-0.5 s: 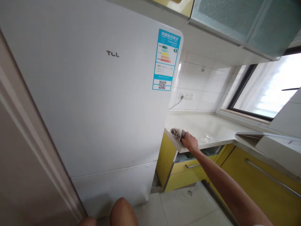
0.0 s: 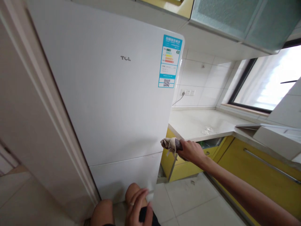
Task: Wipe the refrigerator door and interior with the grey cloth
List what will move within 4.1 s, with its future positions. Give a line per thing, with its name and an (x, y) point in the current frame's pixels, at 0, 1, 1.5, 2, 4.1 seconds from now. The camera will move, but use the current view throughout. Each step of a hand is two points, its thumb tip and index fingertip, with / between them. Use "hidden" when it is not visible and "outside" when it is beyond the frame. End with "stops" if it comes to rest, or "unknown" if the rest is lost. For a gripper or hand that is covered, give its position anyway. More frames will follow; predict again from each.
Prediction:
grey and cream cloth: (171, 145) (154, 165) (147, 167) (120, 172) outside
white upper refrigerator door: (120, 94) (120, 94) (120, 94) (120, 94) (140, 102)
left hand: (144, 201)/(146, 192) (149, 176)/(152, 174) (126, 173)/(125, 173) (130, 183)/(115, 177) outside
right hand: (179, 149)/(181, 147) (165, 170)/(163, 169) (160, 171)/(160, 167) (129, 185)/(125, 169) (73, 152)/(74, 149)

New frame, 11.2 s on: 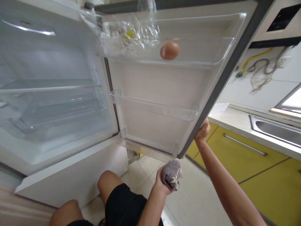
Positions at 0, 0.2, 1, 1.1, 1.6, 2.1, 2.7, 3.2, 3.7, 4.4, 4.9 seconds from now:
grey and cream cloth: (172, 175) (151, 165) (149, 151) (161, 151) (158, 128) (138, 134) (165, 150) (179, 150) (177, 161) (163, 160) (105, 142)
left hand: (168, 164)/(171, 166) (146, 156)/(146, 157) (153, 153)/(148, 147) (164, 160)/(162, 150) (150, 139)/(157, 127) (131, 137)/(139, 131) (167, 154)/(169, 152) (177, 154)/(183, 149) (193, 170)/(190, 167) (157, 168)/(166, 157) (103, 140)/(99, 134)

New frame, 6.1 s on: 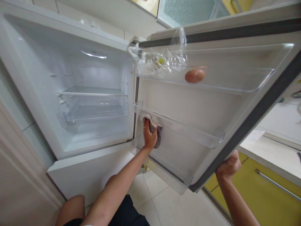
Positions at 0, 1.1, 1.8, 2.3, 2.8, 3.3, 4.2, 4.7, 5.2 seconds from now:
grey and cream cloth: (155, 131) (179, 167) (143, 140) (131, 119) (142, 135) (129, 152) (118, 147) (158, 141) (264, 163)
left hand: (155, 124)/(149, 117) (173, 169)/(184, 171) (139, 139)/(144, 133) (126, 114)/(122, 113) (137, 129)/(131, 126) (121, 145)/(116, 141) (115, 167)/(108, 146) (118, 162)/(123, 153) (160, 167)/(160, 155)
right hand: (235, 150)/(229, 158) (238, 152)/(227, 158) (237, 151)/(226, 157) (237, 152)/(228, 159) (236, 151)/(226, 157) (248, 157)/(249, 153) (118, 175)/(121, 144) (161, 145)/(165, 137) (237, 160)/(270, 157)

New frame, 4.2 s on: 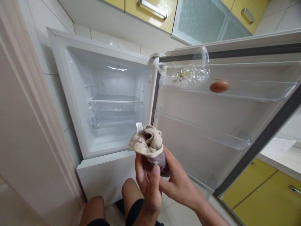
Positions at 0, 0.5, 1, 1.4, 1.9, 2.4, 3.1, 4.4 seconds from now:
grey and cream cloth: (150, 148) (182, 145) outside (223, 136) (159, 114) (159, 117) (179, 132) (256, 154)
left hand: (152, 165)/(140, 147) (152, 161)/(154, 153) (179, 172)/(178, 160) (180, 168)/(178, 169) (180, 167)/(178, 169) (180, 168)/(178, 169) (179, 167)/(178, 167) (179, 165)/(179, 168)
right hand: (153, 173)/(153, 145) (186, 149)/(188, 141) (270, 167)/outside (208, 138)/(205, 130) (149, 123)/(147, 120) (155, 128)/(149, 129) (179, 137)/(171, 129) (255, 154)/(261, 151)

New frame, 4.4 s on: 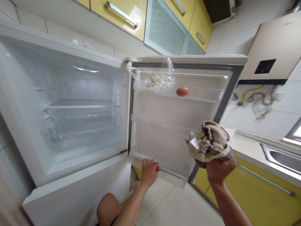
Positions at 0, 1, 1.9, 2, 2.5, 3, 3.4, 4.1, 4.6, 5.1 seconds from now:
grey and cream cloth: (209, 144) (140, 122) (175, 110) (166, 107) (144, 102) (179, 110) (273, 91) (176, 109) (129, 99) (134, 106)
white upper refrigerator door: (175, 117) (175, 119) (173, 122) (174, 122) (173, 122) (173, 122) (173, 123) (174, 121) (172, 123) (173, 123)
right hand: (209, 145)/(212, 142) (139, 120)/(141, 117) (164, 109)/(160, 108) (153, 107)/(150, 106) (131, 107)/(127, 106) (183, 108)/(173, 104) (278, 77)/outside (174, 108)/(167, 101) (119, 97)/(119, 95) (124, 101)/(125, 102)

